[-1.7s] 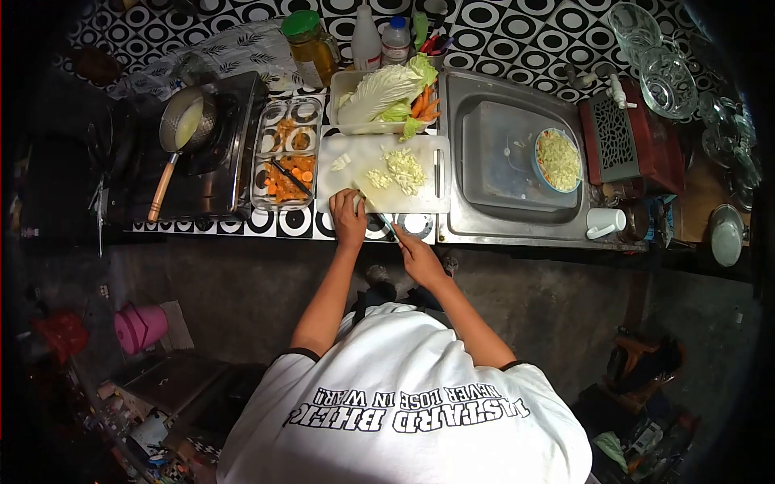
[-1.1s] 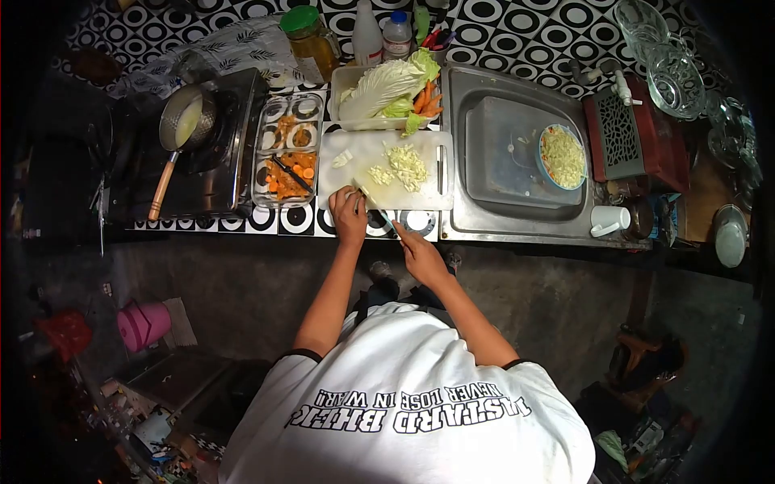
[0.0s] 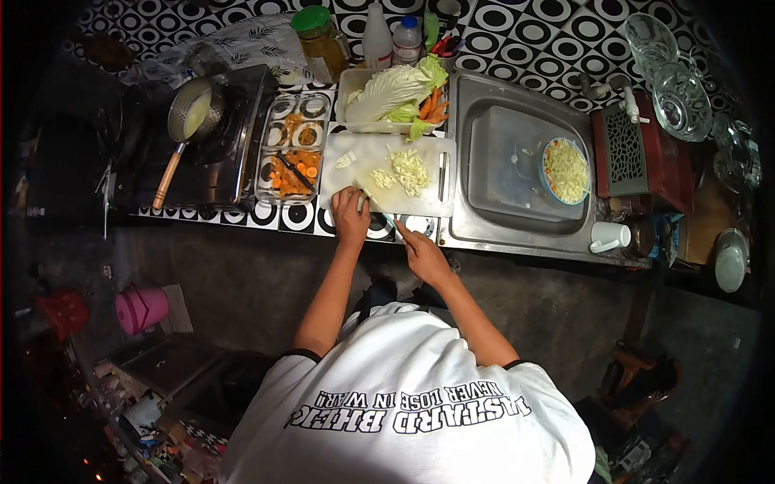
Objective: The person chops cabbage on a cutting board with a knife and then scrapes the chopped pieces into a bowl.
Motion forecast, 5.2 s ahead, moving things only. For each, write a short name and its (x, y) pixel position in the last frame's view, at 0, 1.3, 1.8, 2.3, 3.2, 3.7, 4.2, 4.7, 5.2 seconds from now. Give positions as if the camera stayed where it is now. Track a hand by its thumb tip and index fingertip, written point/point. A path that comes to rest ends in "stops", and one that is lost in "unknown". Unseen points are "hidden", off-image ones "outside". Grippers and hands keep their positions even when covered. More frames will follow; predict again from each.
kitchen knife with light blue handle: (378, 209) (381, 207) (381, 209) (382, 210) (383, 215) (383, 213) (386, 216) (386, 218) (397, 215)
right hand: (407, 245)/(396, 221) (412, 245)/(398, 218) (408, 245)/(396, 218) (407, 248)/(396, 220) (412, 251)/(401, 224) (411, 248)/(398, 221) (414, 254)/(405, 229) (411, 255)/(405, 230) (426, 257)/(420, 233)

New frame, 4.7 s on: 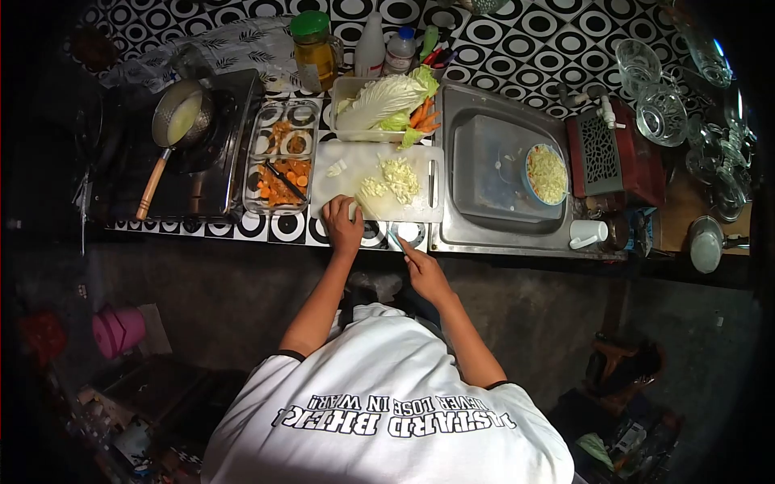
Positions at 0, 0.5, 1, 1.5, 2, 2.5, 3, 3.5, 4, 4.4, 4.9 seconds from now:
kitchen knife with light blue handle: (381, 225) (392, 222) (401, 215) (401, 216) (404, 212) (381, 231) (386, 220) (408, 226) (379, 232) (357, 223) (355, 213)
small pale cabbage piece: (352, 209) (355, 205) (355, 204) (350, 213) (338, 211) (325, 209) (334, 216) (354, 204) (340, 216) (331, 213) (332, 209)
left hand: (358, 210)/(352, 200) (357, 211)/(355, 194) (359, 207)/(355, 201) (353, 216)/(351, 212) (388, 208)/(395, 199) (325, 210)/(326, 204) (334, 220)/(334, 213) (357, 208)/(354, 201) (340, 214)/(333, 216) (336, 212)/(331, 206) (334, 206)/(329, 204)
right hand: (408, 261)/(401, 236) (423, 261)/(415, 239) (435, 249)/(423, 228) (432, 247)/(421, 225) (427, 240)/(418, 218) (406, 266)/(403, 246) (412, 252)/(407, 232) (429, 269)/(428, 250) (405, 266)/(401, 247) (382, 255)/(377, 237) (380, 244)/(375, 226)

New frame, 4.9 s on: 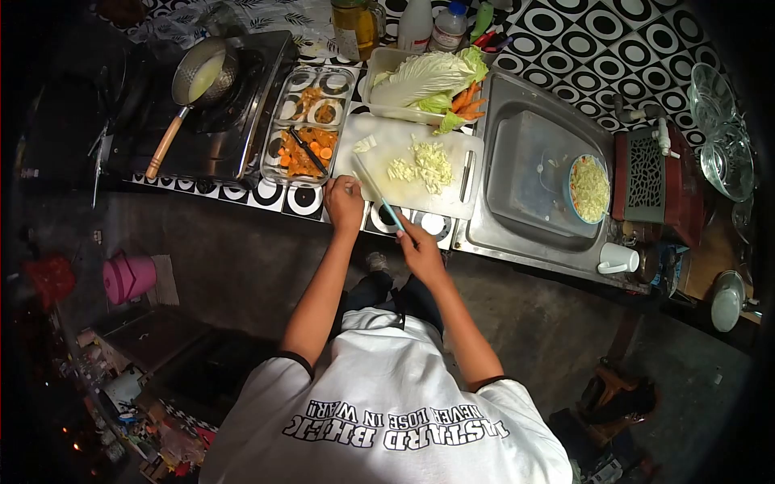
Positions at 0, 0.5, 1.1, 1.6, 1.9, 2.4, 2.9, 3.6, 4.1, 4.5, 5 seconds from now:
left hand: (358, 185)/(352, 182) (357, 184)/(352, 181) (360, 206)/(362, 190) unknown

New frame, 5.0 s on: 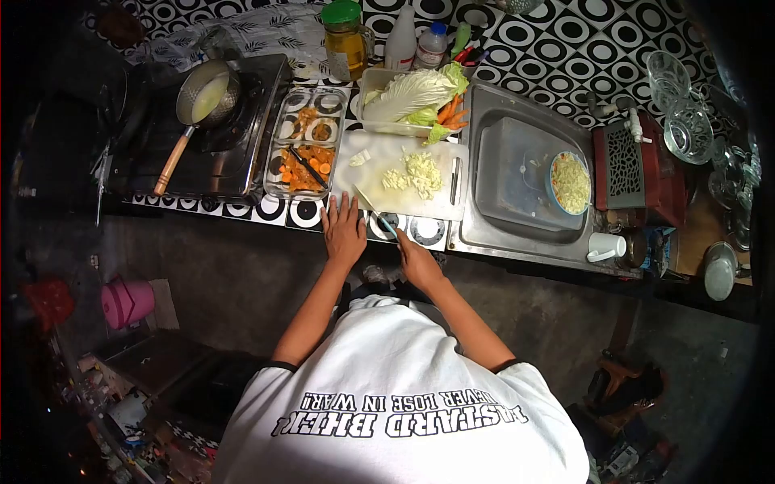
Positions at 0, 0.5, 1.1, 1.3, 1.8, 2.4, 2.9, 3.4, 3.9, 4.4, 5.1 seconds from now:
kitchen knife with light blue handle: (374, 211) (377, 213) (381, 207) (387, 206) (385, 205) (387, 206) (390, 205) (403, 204) (414, 202) (431, 199) (432, 191)
small pale cabbage piece: (354, 201) (354, 198) (354, 197) (355, 196) (369, 193) (370, 192) (371, 192) hidden hidden hidden hidden
white cabbage stem chunk: (360, 159) (360, 159) (360, 159) (360, 159) (360, 159) (360, 159) (360, 159) (360, 159) (365, 154) (362, 176) (376, 192)
left hand: (362, 221)/(354, 198) (367, 217)/(358, 197) (366, 217)/(358, 193) (366, 218)/(359, 194) (375, 222)/(374, 198) (378, 224)/(374, 195) (368, 212)/(366, 189) (342, 211)/(344, 198) (361, 165)/(359, 144) (366, 183)/(357, 168) (377, 192)/(374, 189)
right hand: (401, 250)/(398, 229) (402, 248)/(398, 226) (406, 241)/(401, 221) (412, 241)/(408, 222) (404, 238)/(401, 219) (405, 242)/(404, 226) (414, 239)/(412, 221) (423, 237)/(420, 220) (438, 230)/(432, 216) (456, 230)/(450, 213) (454, 221)/(449, 204)

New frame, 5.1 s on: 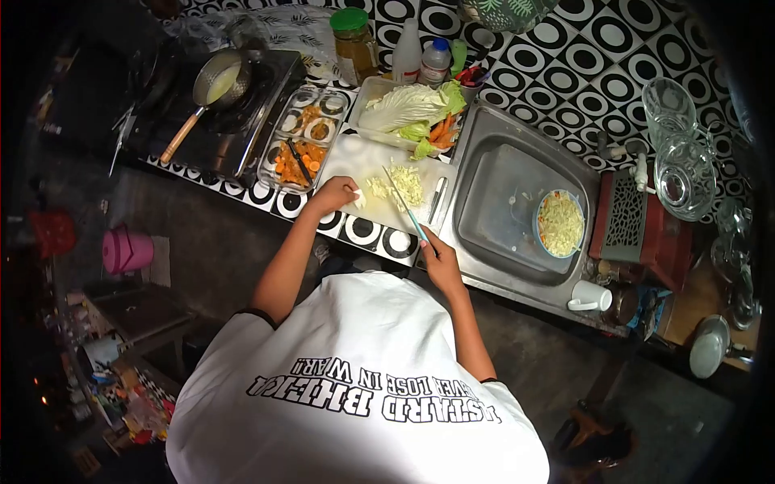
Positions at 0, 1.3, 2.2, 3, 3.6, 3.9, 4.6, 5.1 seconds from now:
kitchen knife with light blue handle: (406, 206) (390, 219) (388, 222) (377, 216) (376, 225) (375, 223) (377, 221) (386, 213)
left hand: (359, 197)/(358, 194) (358, 195)/(354, 177) (349, 210)/(348, 192) (360, 219)/(356, 202) (357, 211)/(355, 204) (358, 210)/(357, 202) (358, 208)/(356, 202) (348, 198)/(347, 193)
right hand: (422, 239)/(421, 222) (413, 251)/(411, 233) (411, 258)/(408, 241) (400, 247)/(396, 228) (396, 256)/(393, 237) (396, 255)/(393, 237) (401, 256)/(392, 230) (410, 250)/(403, 228)

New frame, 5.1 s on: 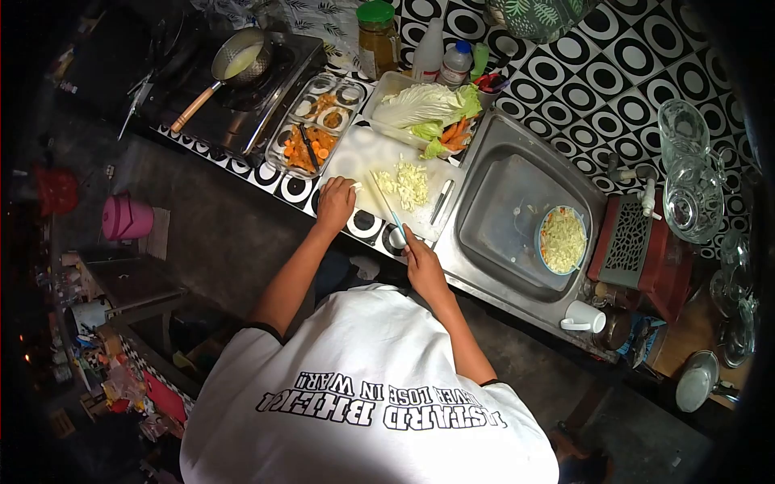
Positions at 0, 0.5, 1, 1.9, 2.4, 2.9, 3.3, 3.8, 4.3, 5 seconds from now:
kitchen knife with light blue handle: (390, 208) (392, 202) (381, 208) (379, 208) (374, 204) (361, 201) (358, 200) (357, 199) (358, 204) (350, 202)
white cabbage stem chunk: (357, 186) (357, 178) (359, 181) (356, 179) (355, 176) stops
left hand: (353, 189)/(353, 184) (355, 182)/(353, 179) (357, 189)/(356, 186) (353, 185)/(357, 172) (350, 180)/(355, 171) stops
right hand: (409, 248)/(405, 224) (409, 243)/(407, 219) (399, 247)/(397, 224) (395, 248)/(394, 225) (386, 244)/(387, 222) (366, 242)/(370, 221) (358, 240)/(365, 218) (354, 242)/(362, 221) (357, 240)/(364, 218) (342, 244)/(356, 217)

